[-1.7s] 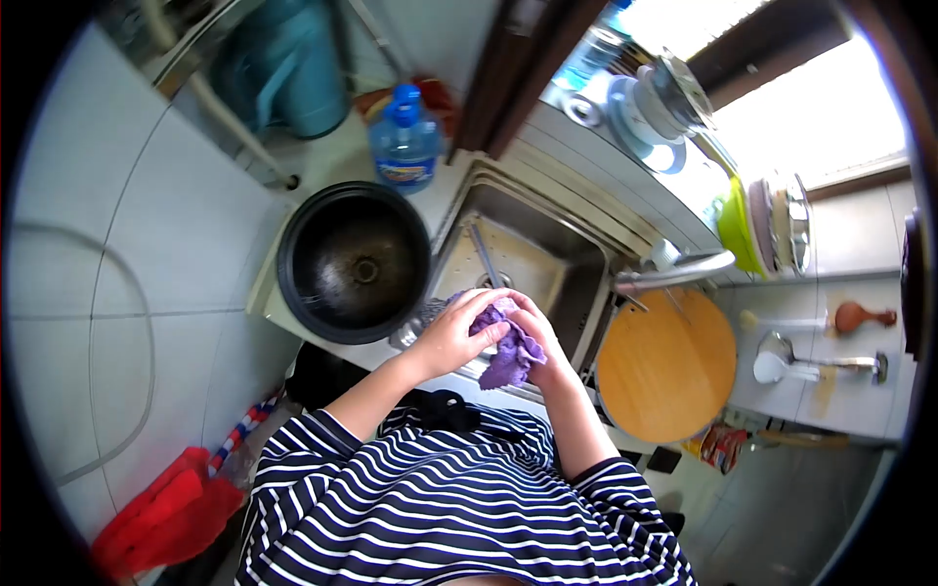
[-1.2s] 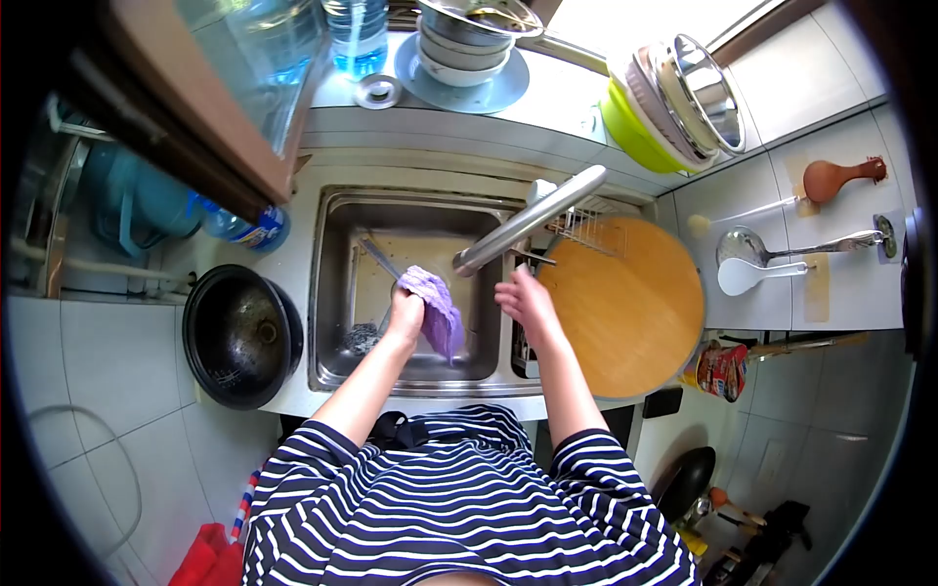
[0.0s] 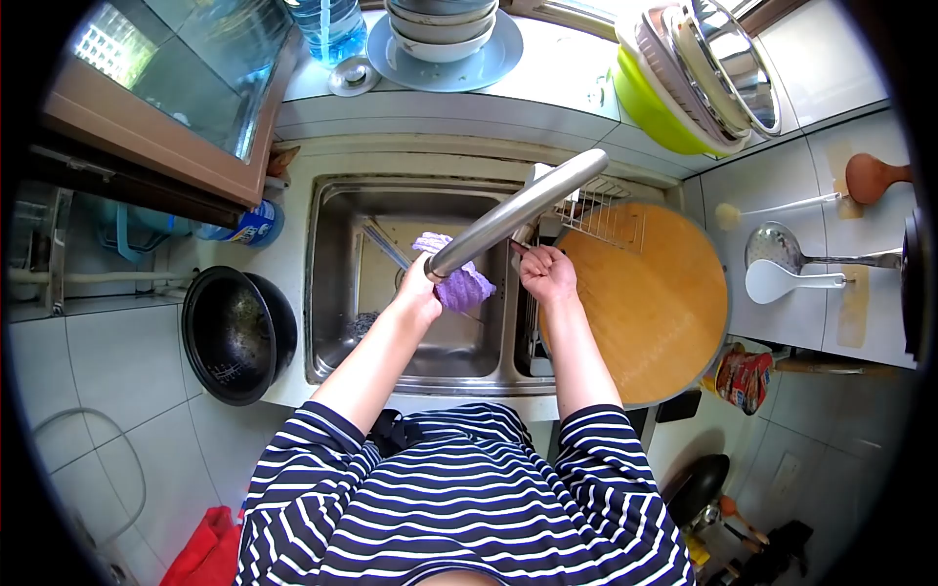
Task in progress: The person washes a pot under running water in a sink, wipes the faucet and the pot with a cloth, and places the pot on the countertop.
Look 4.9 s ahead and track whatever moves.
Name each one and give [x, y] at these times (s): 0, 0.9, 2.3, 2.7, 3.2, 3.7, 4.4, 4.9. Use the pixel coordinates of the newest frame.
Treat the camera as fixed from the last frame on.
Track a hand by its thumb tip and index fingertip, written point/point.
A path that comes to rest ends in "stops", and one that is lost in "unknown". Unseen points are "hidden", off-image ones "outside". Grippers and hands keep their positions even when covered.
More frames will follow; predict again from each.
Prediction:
purple cloth: [459, 278] [460, 274] [425, 274] [436, 291] [444, 294] [434, 279] [443, 274] [454, 286]
left hand: [443, 242]/[455, 244] [444, 240]/[452, 241] [413, 239]/[421, 258] [444, 266]/[435, 265] [442, 247]/[445, 250] [433, 269]/[437, 258] [443, 282]/[430, 263] [492, 301]/[473, 288]
right hand: [541, 245]/[514, 241] [539, 246]/[516, 241] [429, 282]/[433, 261] [445, 245]/[440, 256] [443, 256]/[435, 257] [451, 254]/[448, 250] [459, 240]/[460, 243] [448, 262]/[427, 264]

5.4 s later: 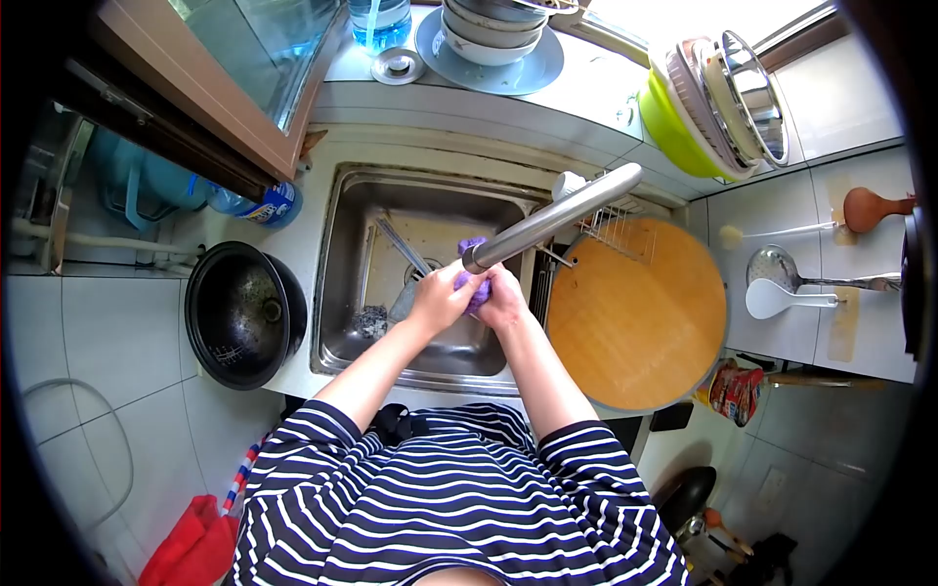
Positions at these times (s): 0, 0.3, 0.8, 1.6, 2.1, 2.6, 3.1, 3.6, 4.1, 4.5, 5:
purple cloth: [473, 278] [461, 268] [451, 271] [466, 276] [464, 279] [461, 282] [456, 317] [427, 270] [461, 288] [467, 273] [450, 273]
left hand: [483, 276]/[473, 270] [441, 278]/[435, 269] [432, 250]/[443, 254] [459, 274]/[449, 276] [496, 271]/[477, 267] [452, 253]/[457, 260] [488, 257]/[474, 253] [481, 264]/[474, 259] [454, 249]/[459, 245] [491, 270]/[477, 246] [441, 244]/[435, 228]
right hand: [478, 257]/[469, 250] [480, 258]/[466, 246] [481, 263]/[482, 252] [481, 250]/[479, 248] [486, 248]/[469, 255] [481, 252]/[480, 255] [474, 252]/[456, 259] [495, 255]/[488, 256] [488, 271]/[467, 262] [473, 238]/[457, 244] [477, 252]/[471, 257]

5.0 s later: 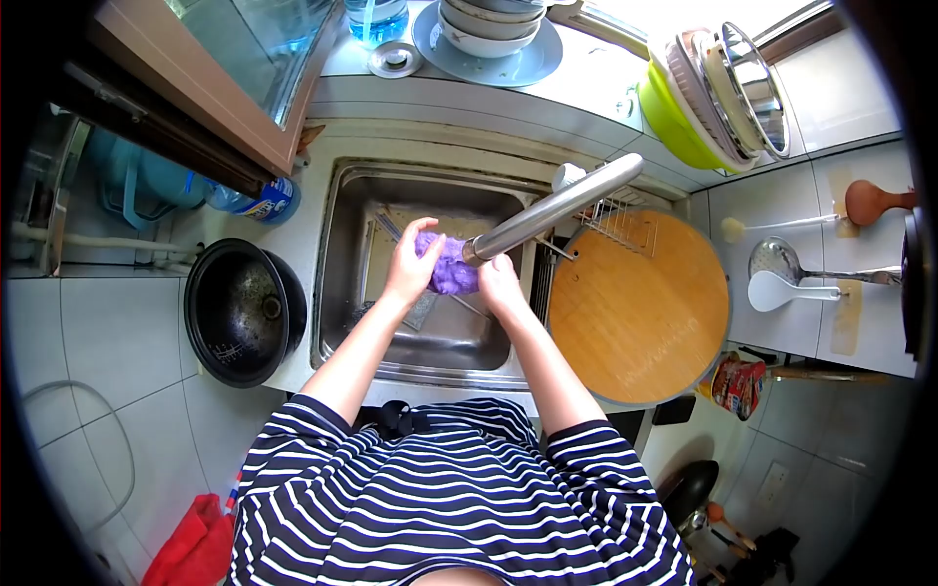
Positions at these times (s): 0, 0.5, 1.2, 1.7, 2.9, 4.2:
purple cloth: [450, 267] [471, 270] [458, 294] [476, 283] [469, 282] [454, 296]
left hand: [440, 238]/[434, 221] [442, 276]/[440, 265] [477, 243]/[467, 241] [508, 279]/[503, 264] [479, 244]/[464, 251] [462, 226]/[457, 235]

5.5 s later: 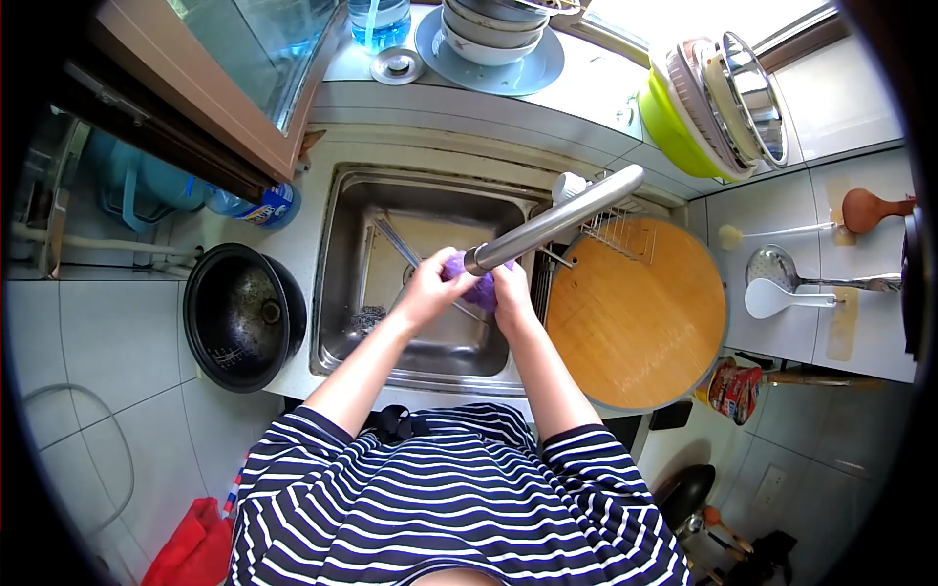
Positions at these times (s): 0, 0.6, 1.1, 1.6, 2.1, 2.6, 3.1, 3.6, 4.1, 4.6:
purple cloth: [473, 283] [470, 275] [462, 297] [484, 273] [473, 257] [483, 306] [490, 333] [483, 318] [458, 337] [435, 327]
left hand: [477, 274]/[472, 270] [454, 273]/[462, 264] [477, 244]/[459, 255] [476, 273]/[476, 262] [482, 248]/[477, 252] [508, 322]/[506, 310] [506, 343]/[499, 308] [513, 319]/[496, 320] [450, 300]/[458, 304] [405, 330]/[409, 322]
right hand: [485, 254]/[479, 253] [474, 253]/[466, 245] [478, 250]/[461, 260] [497, 287]/[489, 278] [570, 266]/[554, 259] [491, 275]/[469, 285] [508, 291]/[482, 304] [473, 288]/[458, 294] [470, 317]/[451, 324] [452, 323]/[437, 311]

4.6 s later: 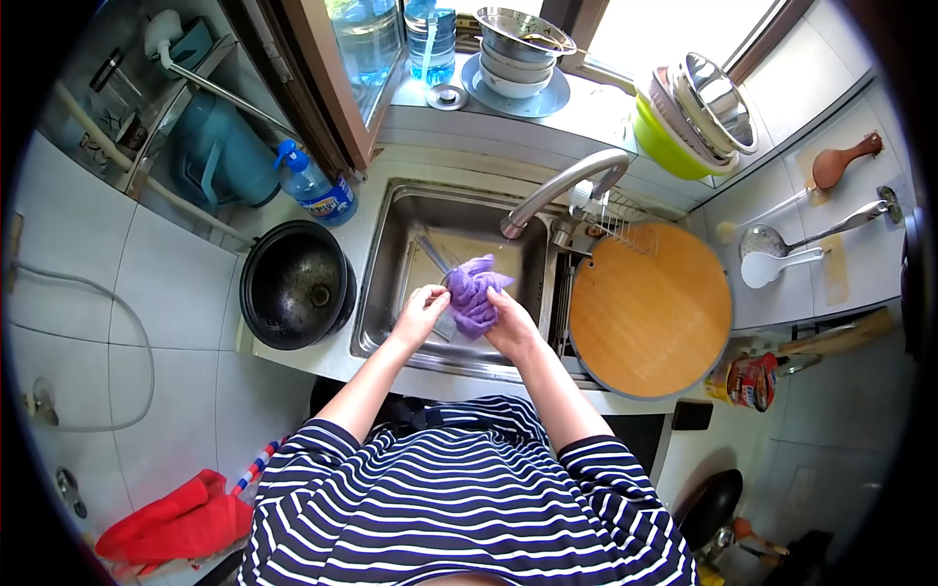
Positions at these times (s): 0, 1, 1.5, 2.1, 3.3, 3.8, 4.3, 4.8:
purple cloth: [473, 294] [435, 303] [381, 301] [362, 289] [431, 260] [422, 258] [482, 273] [476, 288]
black pot: [298, 284] [298, 284] [296, 285] [307, 290] [414, 310] [404, 307] [402, 302] [394, 266]
left hand: [448, 296]/[451, 294] [455, 337]/[460, 322] [352, 281]/[334, 270] [301, 300]/[312, 279] [412, 309]/[419, 296] [399, 315]/[402, 305] [347, 306]/[359, 287] [344, 247]/[364, 242]
right hand: [489, 287]/[476, 280] [474, 279]/[431, 284] [410, 275]/[377, 273] [362, 303]/[358, 293] [416, 279]/[416, 266] [404, 264]/[408, 240] [439, 235]/[427, 245] [465, 283]/[455, 278]

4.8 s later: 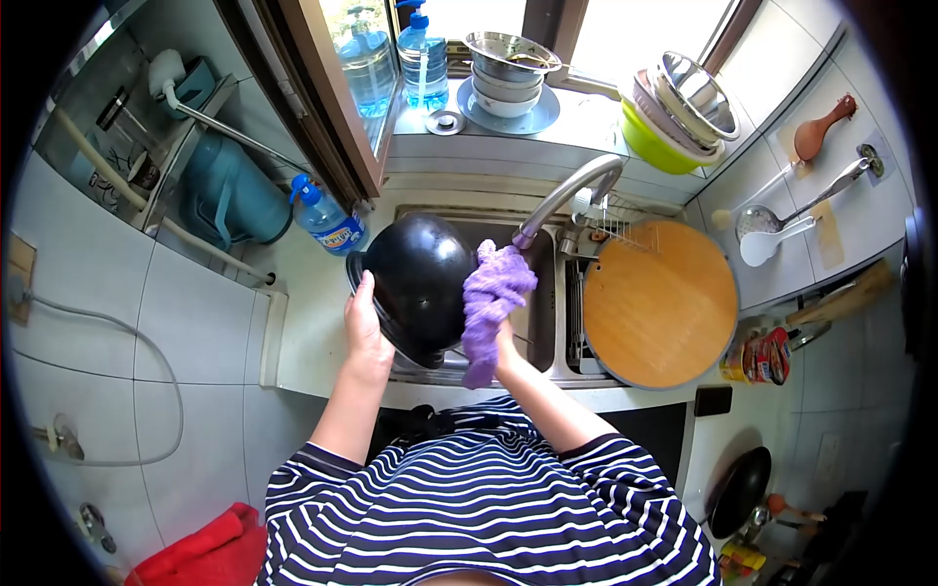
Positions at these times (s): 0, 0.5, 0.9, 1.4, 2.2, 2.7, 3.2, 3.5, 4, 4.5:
purple cloth: [494, 300] [429, 299] [443, 318] [523, 285] [482, 306] [490, 279] [467, 291] [476, 295] [410, 304] [482, 305]
left hand: [368, 271]/[386, 265] [383, 277]/[415, 272] [364, 275]/[389, 263] [363, 284]/[391, 271] [379, 310]/[400, 315] [355, 286]/[380, 270] [355, 294]/[379, 278] [341, 286]/[361, 272] [346, 284]/[366, 272] [338, 292]/[353, 275]
right hand: [483, 296]/[473, 293] [419, 307]/[406, 280] [471, 343]/[453, 328] [529, 292]/[531, 256] [465, 243]/[457, 251] [477, 295]/[485, 271] [461, 237]/[456, 235] [480, 278]/[477, 266] [432, 342]/[409, 328] [496, 329]/[482, 316]

